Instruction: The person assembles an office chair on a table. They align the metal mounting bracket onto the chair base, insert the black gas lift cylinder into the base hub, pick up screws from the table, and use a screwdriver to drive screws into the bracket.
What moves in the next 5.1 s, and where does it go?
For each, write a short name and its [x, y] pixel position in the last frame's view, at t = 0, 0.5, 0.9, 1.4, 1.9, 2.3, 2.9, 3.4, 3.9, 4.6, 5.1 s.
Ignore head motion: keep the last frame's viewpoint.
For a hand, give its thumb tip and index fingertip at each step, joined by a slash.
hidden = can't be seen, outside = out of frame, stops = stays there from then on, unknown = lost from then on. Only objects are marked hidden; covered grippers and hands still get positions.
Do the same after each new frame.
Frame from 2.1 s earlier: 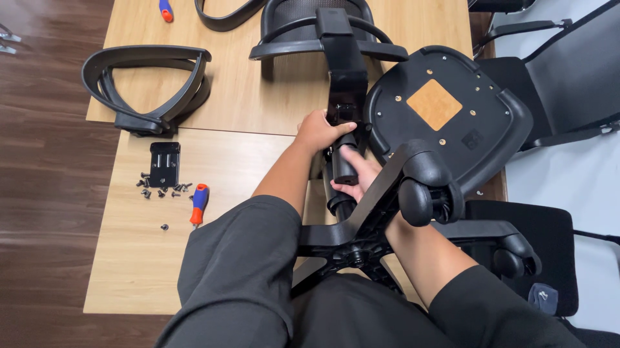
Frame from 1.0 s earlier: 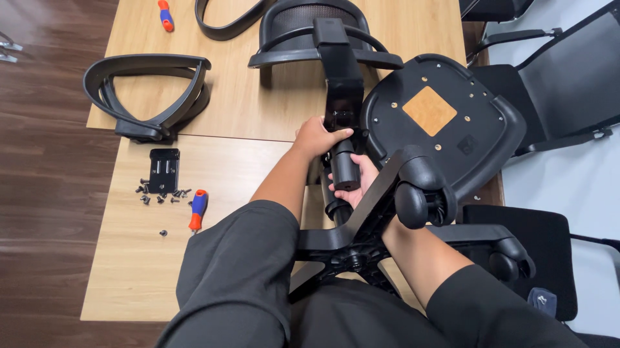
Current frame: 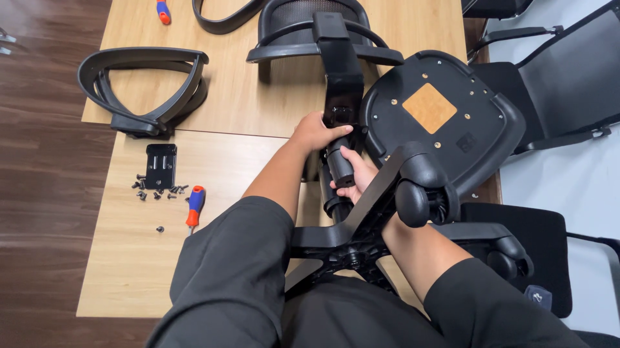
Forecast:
right hand: [345, 148]/[336, 158] [340, 153]/[335, 161] [348, 150]/[336, 160] [348, 150]/[337, 158] [342, 150]/[335, 159] [349, 148]/[336, 155] [336, 145]/[334, 156] [338, 141]/[332, 156] [351, 138]/[332, 151] [342, 144]/[329, 151] [330, 154]/[335, 161]

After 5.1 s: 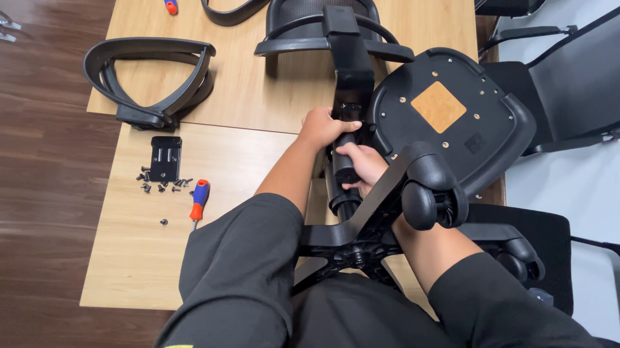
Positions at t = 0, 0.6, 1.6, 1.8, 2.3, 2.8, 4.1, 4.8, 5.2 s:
right hand: [337, 152]/[341, 159] [329, 154]/[351, 152] [351, 141]/[338, 151] [357, 140]/[340, 150] [329, 146]/[335, 157] [349, 138]/[332, 151] [348, 139]/[335, 154] [339, 152]/[338, 164] [336, 148]/[348, 151]

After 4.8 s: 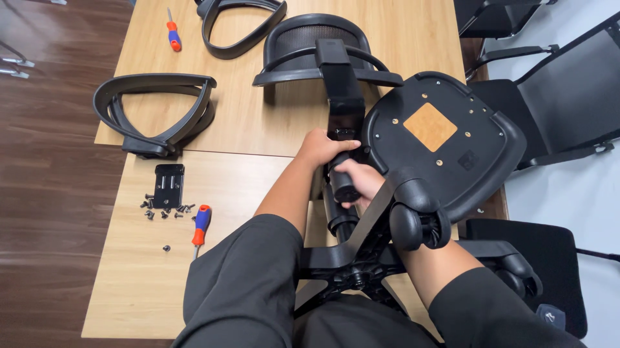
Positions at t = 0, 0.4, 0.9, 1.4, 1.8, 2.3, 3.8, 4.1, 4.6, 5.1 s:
right hand: [335, 172]/[335, 183] [332, 168]/[344, 171] [352, 163]/[339, 172] [334, 198]/[356, 169] [341, 183]/[366, 168] [347, 175]/[361, 173] [334, 186]/[352, 179] [333, 199]/[352, 162] stops

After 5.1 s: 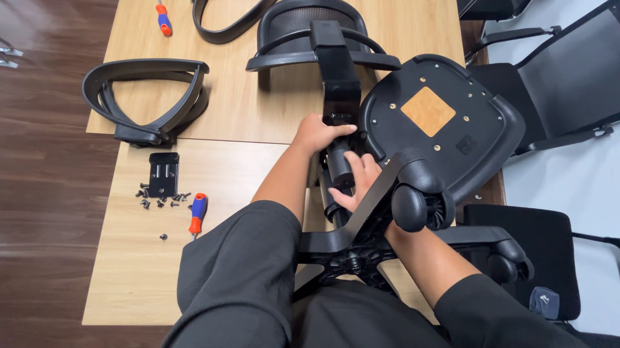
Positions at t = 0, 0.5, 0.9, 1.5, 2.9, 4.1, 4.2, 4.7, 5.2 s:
right hand: [332, 187]/[354, 154] [330, 186]/[357, 153] [333, 179]/[357, 171] [332, 181]/[360, 172] [336, 190]/[350, 156] [334, 188]/[350, 152] [330, 186]/[352, 162] [333, 186]/[350, 154] [332, 187]/[345, 151]

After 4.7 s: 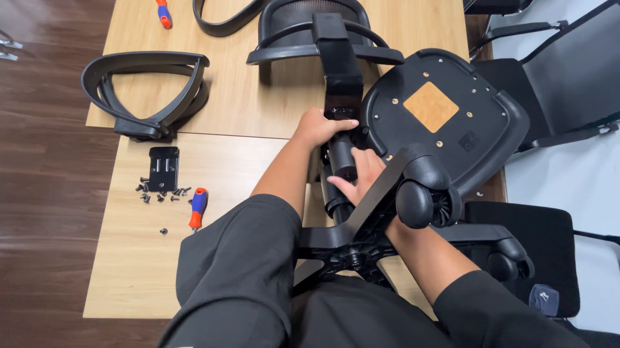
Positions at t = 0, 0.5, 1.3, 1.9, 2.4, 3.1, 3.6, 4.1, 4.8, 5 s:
right hand: [333, 182]/[351, 149] [333, 183]/[346, 146] [337, 173]/[358, 163] [336, 173]/[359, 161] [332, 173]/[357, 158] [331, 182]/[349, 147] [332, 177]/[357, 148] [328, 174]/[357, 141] [329, 171]/[354, 148] [332, 166]/[353, 151]

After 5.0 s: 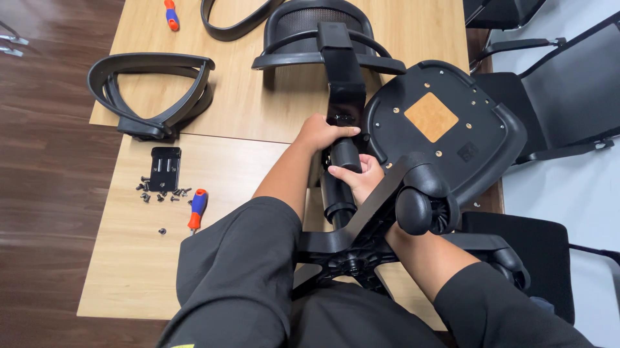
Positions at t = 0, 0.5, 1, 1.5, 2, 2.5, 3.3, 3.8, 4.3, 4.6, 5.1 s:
left hand: [355, 134]/[344, 130] [355, 115]/[342, 129] [353, 115]/[339, 129] [351, 114]/[339, 125] stops
right hand: [333, 169]/[355, 155] [333, 166]/[353, 162] [330, 150]/[338, 168] [341, 142]/[335, 159] [336, 156]/[333, 168] [326, 164]/[342, 169] [328, 166]/[341, 171] [323, 156]/[338, 170] [334, 152]/[335, 168] [323, 163]/[340, 166] [332, 144]/[331, 161]

